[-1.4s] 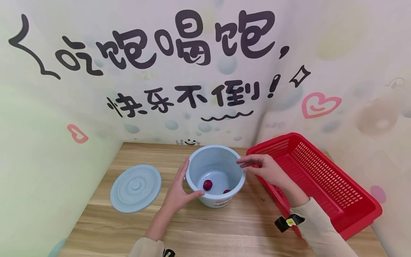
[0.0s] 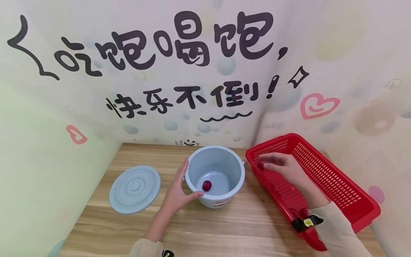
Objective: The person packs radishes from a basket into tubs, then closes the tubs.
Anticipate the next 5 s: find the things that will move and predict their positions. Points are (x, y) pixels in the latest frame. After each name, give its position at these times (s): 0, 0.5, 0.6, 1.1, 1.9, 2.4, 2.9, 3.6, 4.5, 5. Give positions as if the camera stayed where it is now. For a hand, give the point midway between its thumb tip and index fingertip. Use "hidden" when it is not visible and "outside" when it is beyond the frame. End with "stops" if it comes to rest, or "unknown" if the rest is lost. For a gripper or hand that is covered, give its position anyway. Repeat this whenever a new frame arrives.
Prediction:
right hand: (260, 161) (268, 162) (269, 163) (273, 166) (275, 170) (272, 175) (270, 180) (269, 184) stops

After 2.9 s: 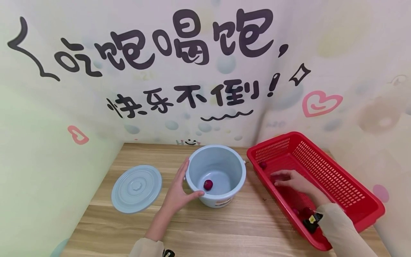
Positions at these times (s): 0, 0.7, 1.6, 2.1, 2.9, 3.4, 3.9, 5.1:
small red radish: hidden (278, 183) (278, 183) (277, 183) (277, 182) (277, 178) (277, 174) (260, 168)
right hand: (271, 179) (271, 183) (271, 184) (271, 184) (272, 182) (275, 177) (276, 172) (259, 166)

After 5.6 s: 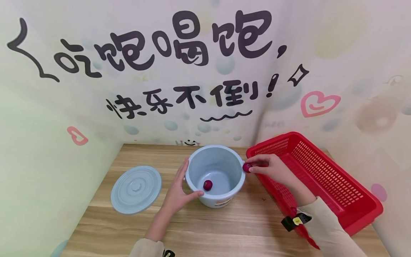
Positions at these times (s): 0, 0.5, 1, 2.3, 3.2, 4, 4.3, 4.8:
small red radish: (247, 167) (238, 168) (216, 172) stops
right hand: (246, 166) (238, 166) (242, 165) (265, 165) (277, 170) (274, 182) (274, 188) (275, 194)

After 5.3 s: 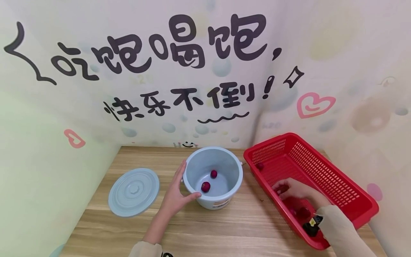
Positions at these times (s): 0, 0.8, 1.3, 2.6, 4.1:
round red radish: (281, 191) (280, 189) (278, 188) (278, 176) (257, 171)
right hand: (272, 194) (271, 191) (274, 188) (276, 175) (254, 171)

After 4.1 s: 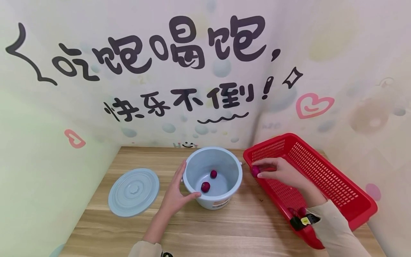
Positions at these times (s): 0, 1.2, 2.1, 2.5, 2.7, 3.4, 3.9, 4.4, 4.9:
round red radish: (256, 171) (231, 176) (224, 180) stops
right hand: (254, 171) (237, 167) (251, 164) (257, 163) (259, 163) (266, 164) stops

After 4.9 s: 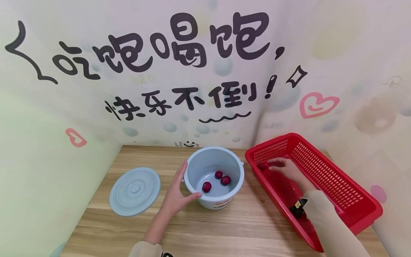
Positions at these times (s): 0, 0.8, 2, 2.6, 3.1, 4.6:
small dark red radish: (261, 166) (262, 167) (271, 163) (268, 155) (256, 155) (212, 181)
right hand: (267, 164) (262, 167) (269, 162) (266, 154) (255, 153) (237, 162)

